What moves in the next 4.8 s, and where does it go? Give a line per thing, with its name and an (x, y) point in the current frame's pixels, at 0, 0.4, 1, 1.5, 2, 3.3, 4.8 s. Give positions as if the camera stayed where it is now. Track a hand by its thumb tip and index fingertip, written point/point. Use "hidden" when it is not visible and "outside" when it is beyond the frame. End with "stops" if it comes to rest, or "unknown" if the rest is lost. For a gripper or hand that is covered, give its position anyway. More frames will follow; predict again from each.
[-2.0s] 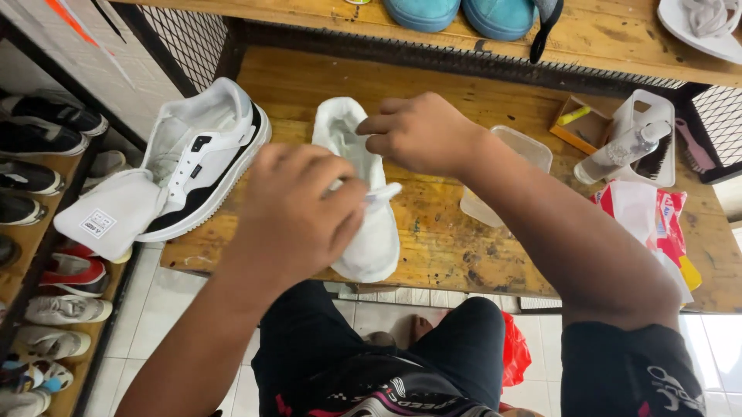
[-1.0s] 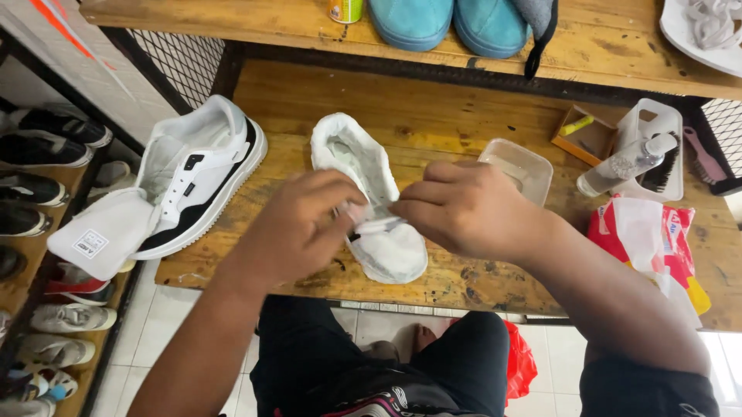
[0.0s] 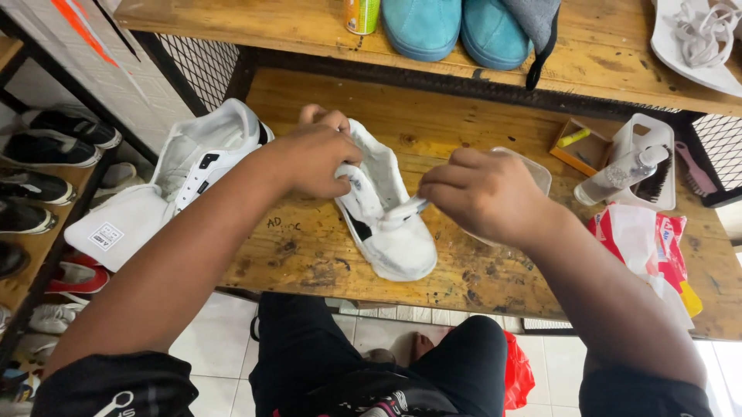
white and black sneaker lined with tissue: (380, 204) (376, 181) (378, 182) (370, 184) stops
clear toothbrush: hidden (506, 212) (506, 212) (506, 212) (506, 212) hidden (400, 213)
left hand: (343, 182)/(346, 176) (354, 180)/(351, 168) (367, 201)/(354, 178) (350, 266)/(356, 248) (338, 257)/(343, 238) (346, 263)/(352, 253) (288, 248)/(295, 240)
right hand: (425, 187)/(433, 197) (458, 125)/(465, 130) (456, 124)/(448, 124) (596, 197)/(589, 191) (665, 276)/(683, 270) (520, 216)/(523, 210) (397, 245)/(381, 250)

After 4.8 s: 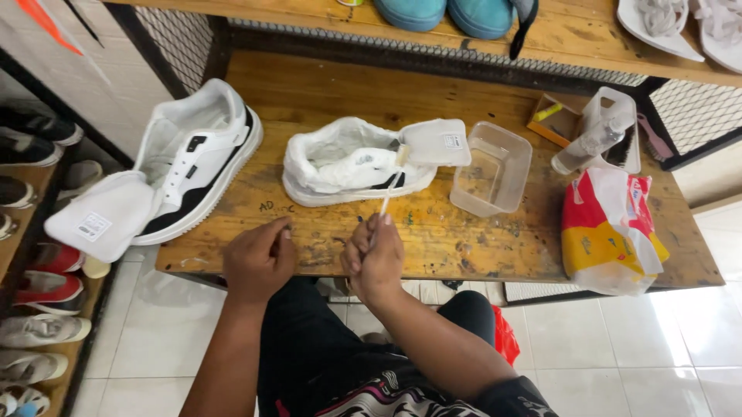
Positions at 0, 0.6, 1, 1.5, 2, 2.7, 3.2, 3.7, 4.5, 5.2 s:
clear toothbrush: (391, 189) (384, 200) (383, 198) (397, 180) (420, 170) (420, 167) (411, 158) (394, 152) (372, 191) (373, 193)
right hand: (390, 220)/(374, 227) (373, 220)/(356, 225) (376, 220)/(357, 223) (404, 212)/(384, 218) (432, 196)/(433, 180) (448, 186)/(436, 166) (426, 189)/(419, 169) (420, 187)/(411, 167) (399, 205)/(402, 204) (400, 203)/(404, 209)

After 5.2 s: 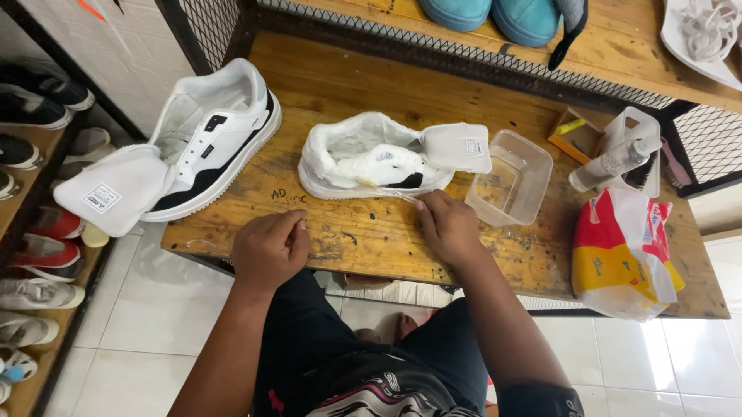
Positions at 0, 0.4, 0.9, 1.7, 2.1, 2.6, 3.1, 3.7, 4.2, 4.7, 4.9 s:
clear toothbrush: (392, 191) (395, 185) (368, 162) (367, 147) (366, 147) (379, 156) (475, 229) (472, 232) (483, 237) stops
white tissue sheet: (631, 219) (631, 219) (631, 219) (631, 219) (631, 219) (631, 219) (631, 219) (631, 219) (631, 219) (642, 234) (645, 256)
right hand: (419, 204)/(421, 210) (421, 203)/(419, 207) (402, 170)/(393, 165) (400, 150)/(405, 155) (398, 148)/(399, 146) (420, 179)/(413, 167) (495, 254)/(491, 243) (488, 253)/(487, 249) (570, 263)/(575, 266) (664, 260)/(667, 275) (686, 290)/(690, 293)

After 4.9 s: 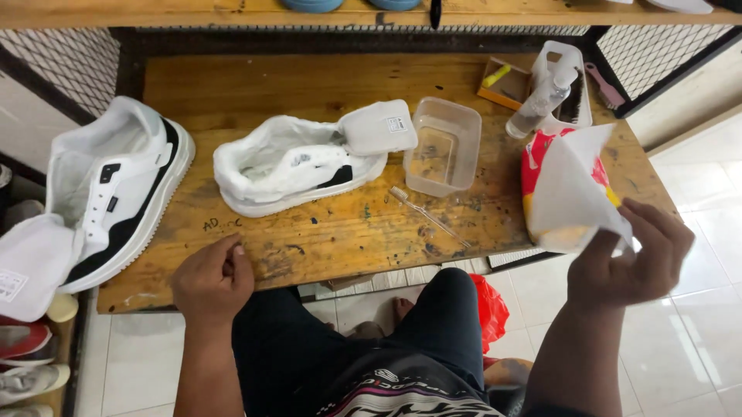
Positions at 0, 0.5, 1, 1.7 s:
white tissue sheet: (576, 191) (479, 301) (457, 286) (384, 299)
left hand: (233, 243)/(238, 240) (298, 286)/(306, 270) (412, 315)/(416, 289) (344, 266)/(357, 258)
right hand: (615, 216)/(622, 217) (517, 292)/(524, 271) (483, 244)/(488, 228) (417, 345)/(414, 273)

